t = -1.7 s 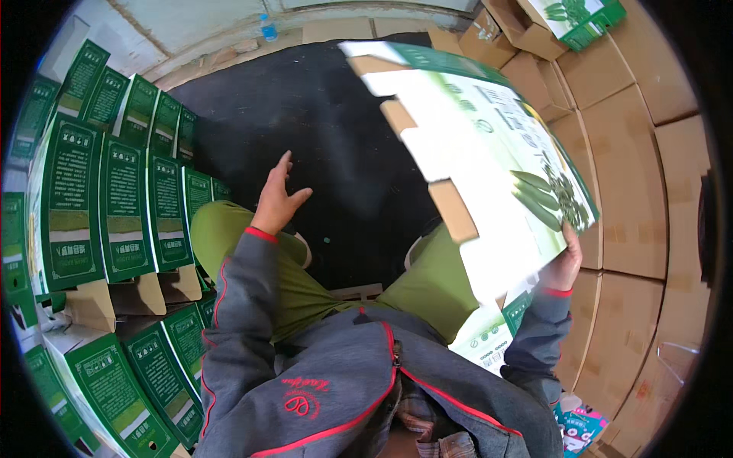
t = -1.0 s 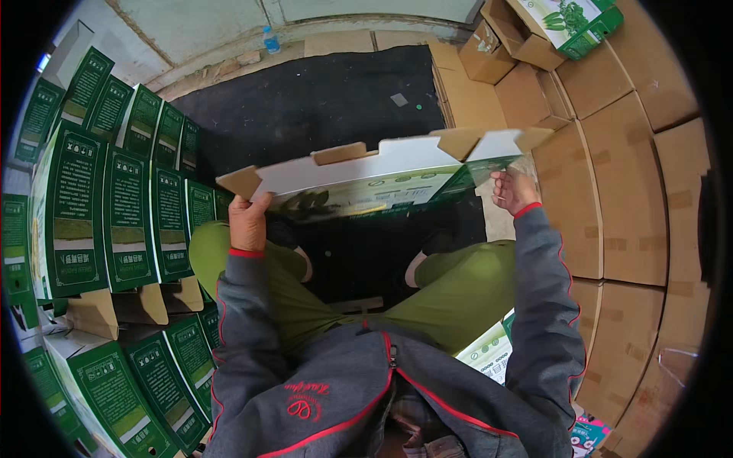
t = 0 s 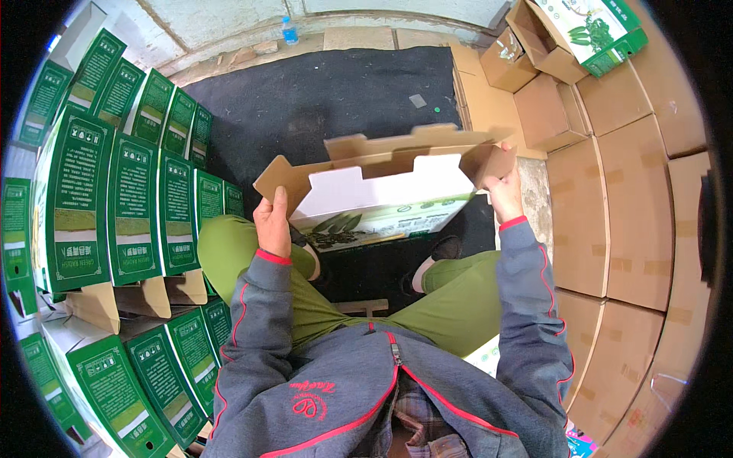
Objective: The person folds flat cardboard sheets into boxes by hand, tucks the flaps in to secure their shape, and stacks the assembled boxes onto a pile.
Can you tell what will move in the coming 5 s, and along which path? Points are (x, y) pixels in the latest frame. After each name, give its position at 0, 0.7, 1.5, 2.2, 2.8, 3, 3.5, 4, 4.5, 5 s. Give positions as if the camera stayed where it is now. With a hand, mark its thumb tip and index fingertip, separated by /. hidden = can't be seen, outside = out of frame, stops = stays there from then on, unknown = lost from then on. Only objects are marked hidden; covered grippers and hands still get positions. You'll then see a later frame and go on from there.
left hand: (283, 188)/(291, 180) (260, 178)/(249, 164) (310, 181)/(318, 172) (332, 224)/(324, 184) (338, 230)/(306, 176) (335, 196)/(321, 165) (360, 220)/(350, 184) (357, 224)/(351, 193) (363, 225)/(356, 191) (363, 223)/(355, 189)
right hand: (486, 176)/(499, 140) (500, 188)/(498, 148) (510, 200)/(505, 160) (481, 201)/(477, 168) (471, 199)/(467, 179) (475, 186)/(469, 174) (455, 217)/(453, 173) (455, 217)/(453, 190) stops

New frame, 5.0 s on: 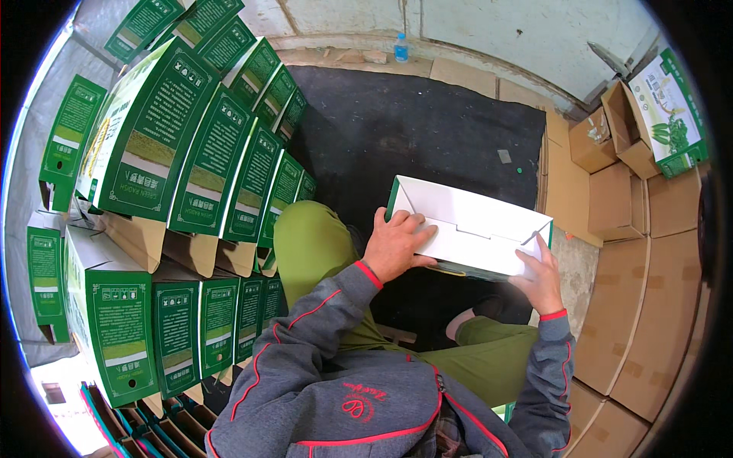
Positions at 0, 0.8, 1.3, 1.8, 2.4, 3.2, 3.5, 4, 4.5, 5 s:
green and white radish gift box: (467, 229) (468, 229) (460, 234) (475, 196) (458, 230) (461, 226) (463, 228) (465, 232) (462, 231) (456, 239)
left hand: (430, 258)/(435, 225) (430, 260)/(434, 224) (378, 191)/(388, 194) (360, 176)/(375, 168) (369, 191)/(384, 194) (402, 214)/(392, 179) (402, 216)/(396, 181) (395, 227)/(394, 182) (396, 234)/(399, 185) (407, 251)/(407, 203)
right hand: (514, 281)/(521, 251) (514, 280)/(521, 251) (540, 248)/(531, 246) (577, 242)/(561, 235) (533, 253)/(526, 245) (512, 222)/(512, 215) (494, 240)/(493, 235) (527, 272)/(534, 256) (508, 266)/(524, 238) (501, 259)/(510, 231)

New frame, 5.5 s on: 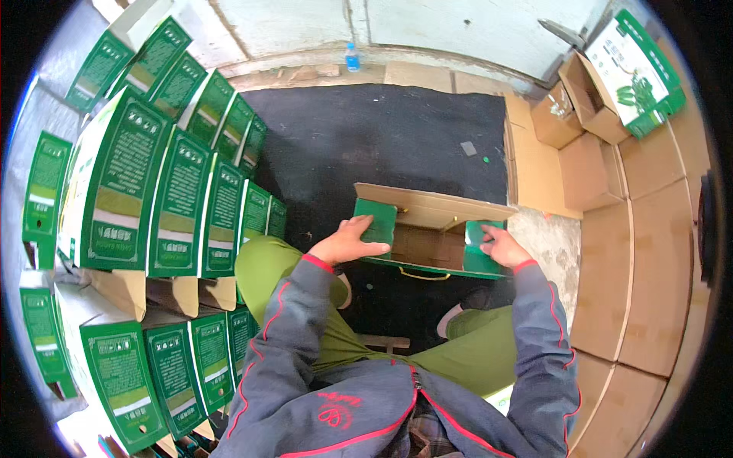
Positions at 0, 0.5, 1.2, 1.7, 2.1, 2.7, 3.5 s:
green and white radish gift box: (431, 235) (430, 230) (430, 231) (429, 234) (422, 227) (410, 223) (100, 64)
left hand: (384, 249)/(366, 213) (376, 240)/(365, 210) (372, 233)/(378, 214) (382, 260)/(390, 225) (386, 258)/(391, 220) (396, 250)/(380, 224) unknown
right hand: (483, 245)/(482, 225) (482, 235)/(481, 221) (475, 275)/(479, 235) (477, 270)/(475, 237) (470, 268)/(467, 226) (516, 225)/(522, 195) (513, 219)/(515, 199)

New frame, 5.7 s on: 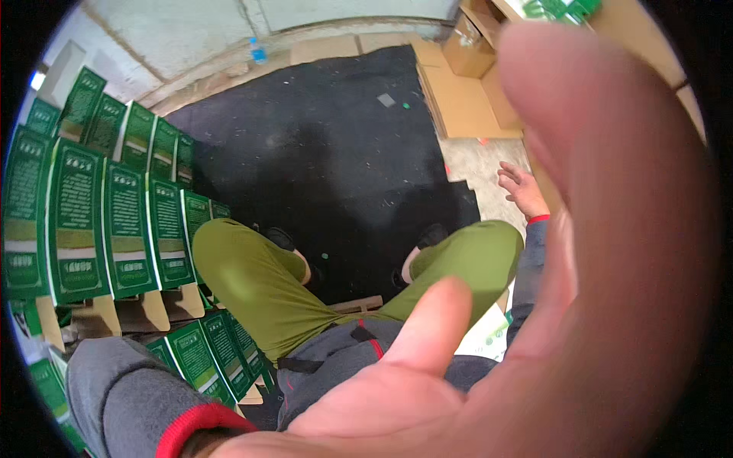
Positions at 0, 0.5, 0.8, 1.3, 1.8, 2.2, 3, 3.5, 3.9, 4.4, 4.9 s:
green and white radish gift box: (488, 334) (488, 334) (488, 334) (488, 334) (488, 334) (495, 359) (492, 353) (497, 355) (482, 287) (289, 257) (259, 251)
left hand: (382, 256)/(429, 194) (473, 309)/(504, 265) (503, 345)/(529, 307) (534, 405)/(549, 375) (496, 357)/(517, 335) (528, 320)/(537, 298) (366, 304)/(404, 271) (248, 284)/(247, 275) (233, 277)/(230, 262) (185, 255)/(151, 240) (161, 274)/(154, 265)
right hand: (501, 174)/(502, 161) (479, 315)/(480, 314) (479, 328)/(479, 326) (451, 361)/(447, 363) (448, 359)/(443, 364) (455, 363)/(447, 367) (451, 364)/(441, 363) (483, 363)/(474, 357) (499, 352)/(483, 354) (434, 281)/(402, 268) (446, 183)/(423, 205)

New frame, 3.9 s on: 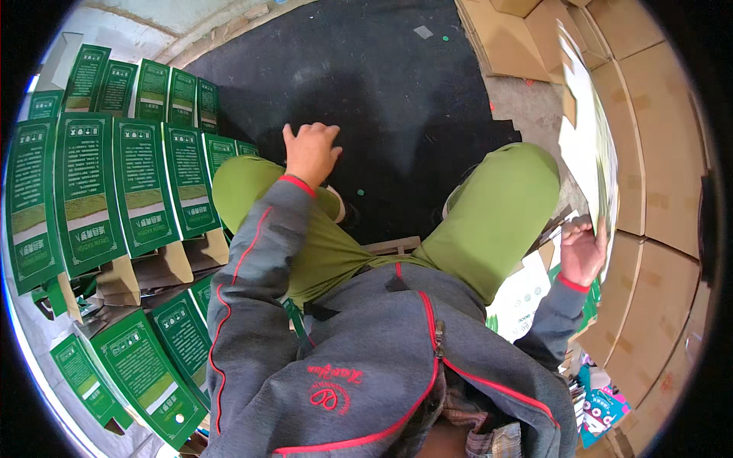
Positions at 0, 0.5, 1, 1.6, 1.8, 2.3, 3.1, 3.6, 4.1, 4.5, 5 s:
green and white radish gift box: (589, 155) (438, 105) (405, 93) (392, 108) (398, 108) (380, 103) (383, 106) (390, 107) (382, 107) stops
left hand: (335, 144)/(335, 127) (279, 117)/(232, 104) (254, 123)/(248, 112) (290, 120)/(288, 111) (301, 133)/(300, 127) (250, 120)/(248, 107) (280, 102)/(262, 63) (323, 145)/(306, 126) (302, 128)/(277, 102) (336, 154)/(306, 111) (350, 146)/(337, 116)
right hand: (603, 218)/(593, 217) (574, 123)/(547, 113) (554, 79)/(535, 92) (481, 79)/(531, 53) (484, 74)/(536, 50) (509, 99)/(508, 57) (516, 110)/(503, 72) (514, 103)/(506, 68) (473, 117)/(466, 96) (475, 108)/(466, 95) (462, 133)/(452, 94)

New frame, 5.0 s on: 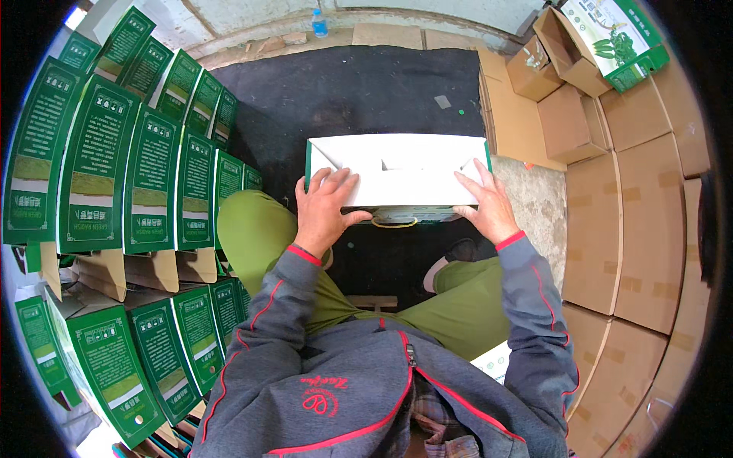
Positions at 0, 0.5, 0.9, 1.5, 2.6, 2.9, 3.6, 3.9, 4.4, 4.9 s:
green and white radish gift box: (397, 177) (395, 178) (398, 178) (407, 150) (409, 185) (405, 181) (404, 182) stops
left hand: (359, 202)/(354, 172) (359, 213)/(356, 181) (298, 155)/(288, 143) (276, 149)/(292, 138) (317, 163)/(324, 163) (340, 180)/(320, 154) (349, 199)/(339, 171) (334, 182)/(329, 158) (359, 211)/(362, 175) (356, 219)/(363, 178)
right hand: (460, 208)/(459, 171) (458, 211)/(457, 181) (499, 165)/(495, 156) (529, 159)/(516, 153) (492, 196)/(485, 194) (487, 192)/(487, 193) (470, 182)/(466, 176) (472, 183)/(473, 174) (457, 221)/(453, 180) (455, 224)/(449, 184)

